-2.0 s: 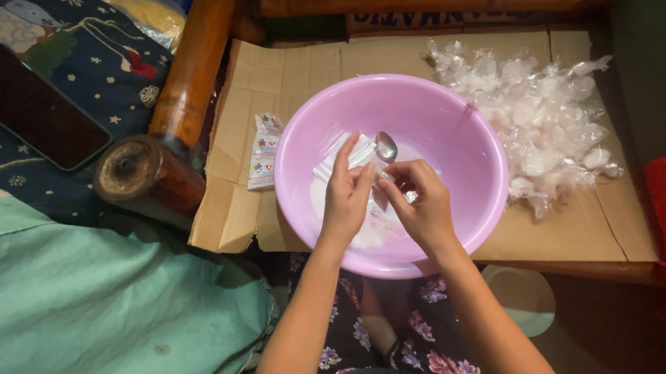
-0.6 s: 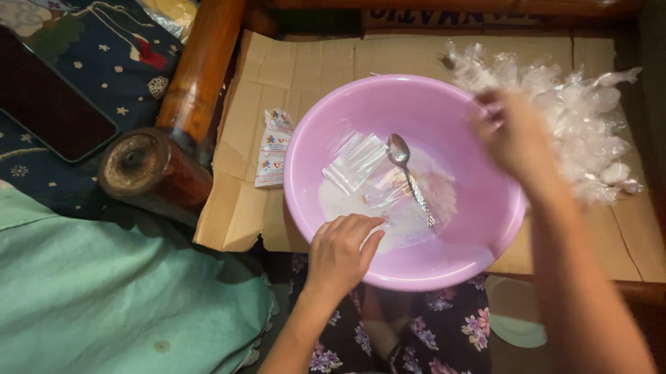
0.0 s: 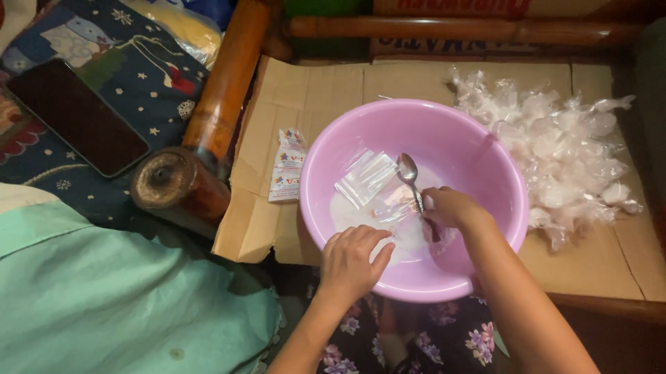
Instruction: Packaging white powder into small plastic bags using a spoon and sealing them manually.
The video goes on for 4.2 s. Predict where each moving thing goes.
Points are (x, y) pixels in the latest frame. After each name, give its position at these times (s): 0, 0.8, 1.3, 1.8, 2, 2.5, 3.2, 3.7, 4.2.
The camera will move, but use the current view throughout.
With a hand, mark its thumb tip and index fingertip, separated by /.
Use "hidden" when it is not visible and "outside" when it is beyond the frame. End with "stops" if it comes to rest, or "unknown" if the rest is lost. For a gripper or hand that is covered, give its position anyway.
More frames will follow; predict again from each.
small clear plastic bag: hidden hidden hidden (403, 205) (410, 191) (394, 202) stops
left hand: (393, 246)/(389, 238) (393, 252)/(384, 243) (401, 242)/(394, 235) (410, 204)/(404, 204) (413, 183)/(410, 185) (382, 204)/(383, 197) (382, 204)/(375, 187) (385, 208)/(382, 190) (391, 207)/(389, 199)
right hand: (425, 213)/(424, 195) (423, 218)/(420, 195) (427, 216)/(422, 198) (429, 214)/(421, 199) (429, 215)/(423, 200) (426, 218)/(424, 199) (407, 202)/(405, 169) (393, 200)/(390, 189) (393, 190)/(394, 202)

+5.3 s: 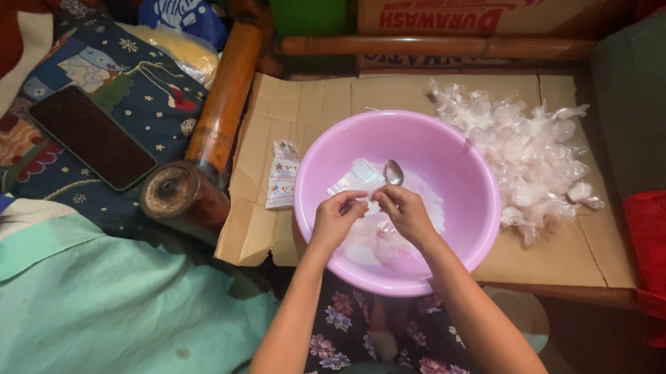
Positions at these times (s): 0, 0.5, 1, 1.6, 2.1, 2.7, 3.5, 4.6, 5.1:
small clear plastic bag: (371, 208) (369, 207) (373, 203) (366, 205) (368, 207) (372, 208) (374, 203) (350, 198) (265, 181)
left hand: (369, 204)/(367, 193) (365, 201)/(362, 182) (368, 202)/(368, 186) (361, 195)/(364, 191) (360, 195)/(363, 209) (363, 196)/(368, 202) (370, 200)/(369, 181) (342, 179)/(342, 178) (254, 180)/(254, 181)
right hand: (374, 194)/(373, 201) (370, 199)/(371, 206) (374, 195)/(376, 205) (370, 196)/(369, 202) (376, 196)/(377, 208) (379, 191)/(379, 206) (377, 193)/(380, 199) (361, 222)/(360, 211) (395, 179)/(395, 181)

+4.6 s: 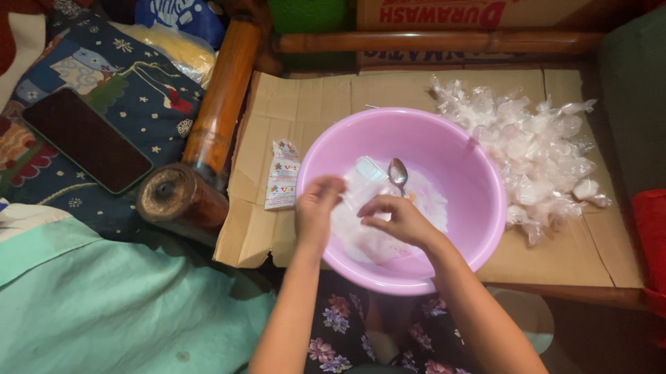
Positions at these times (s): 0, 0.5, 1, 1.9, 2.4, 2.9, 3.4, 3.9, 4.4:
small clear plastic bag: (348, 201) (262, 184) (337, 201) (383, 198) stops
left hand: (340, 181)/(340, 180) (250, 183)/(250, 183) (322, 192)/(326, 191) (376, 185)/(381, 193) (378, 193)/(377, 190) (382, 198)/(380, 191) (375, 186)/(377, 206) (383, 196)/(387, 209) (384, 200)/(381, 192)
right hand: (360, 225)/(359, 213) (394, 180)/(394, 181) (406, 171)/(412, 165) (388, 185)/(393, 198) (395, 180)/(394, 192) (385, 188)/(389, 195) (388, 186)/(389, 189) (388, 186)/(387, 199) (383, 186)/(385, 204)

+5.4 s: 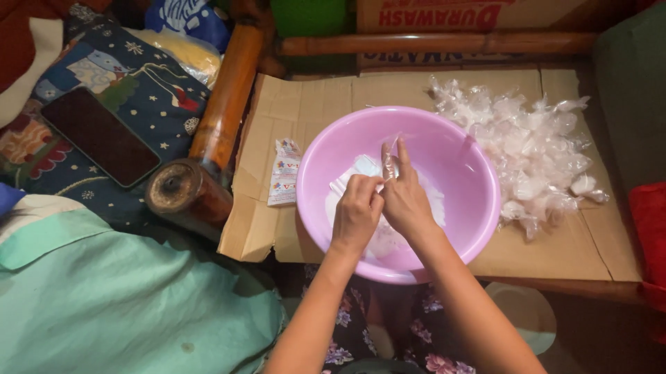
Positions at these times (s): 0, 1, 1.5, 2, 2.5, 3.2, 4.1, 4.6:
metal spoon: (391, 170) (391, 170) (406, 172) (387, 176) (390, 160) (389, 165) (438, 163) (425, 162)
small clear plastic bag: (391, 161) (295, 143) (331, 187) (328, 187) (326, 187) (326, 186) (374, 187) (389, 187)
stack of empty clear plastic bags: (355, 172) (355, 172) (355, 172) (360, 208) (385, 216) stops
left hand: (373, 193)/(383, 181) (293, 152)/(288, 141) (328, 186)/(323, 174) (320, 182)/(314, 173) (317, 183)/(312, 173) (318, 180)/(311, 169) (377, 171)/(378, 164) (392, 167)/(397, 160)
right hand: (380, 189)/(389, 146) (413, 195)/(415, 194) (408, 186)/(415, 181) (402, 179)/(399, 179) (405, 166)/(399, 168) (412, 154)/(410, 156) (486, 144)/(474, 145) (442, 141)/(439, 145)

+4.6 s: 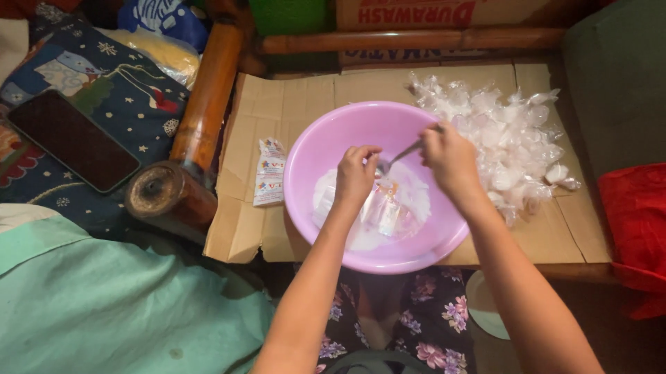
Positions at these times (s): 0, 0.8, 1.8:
metal spoon: (408, 151) (362, 132) (370, 165)
small clear plastic bag: (375, 179) (347, 134) (302, 163)
left hand: (377, 159)/(381, 153) (340, 121)/(342, 113) (286, 146)/(283, 143)
right hand: (424, 132)/(421, 136) (374, 134)/(368, 129) (396, 156)/(389, 157)

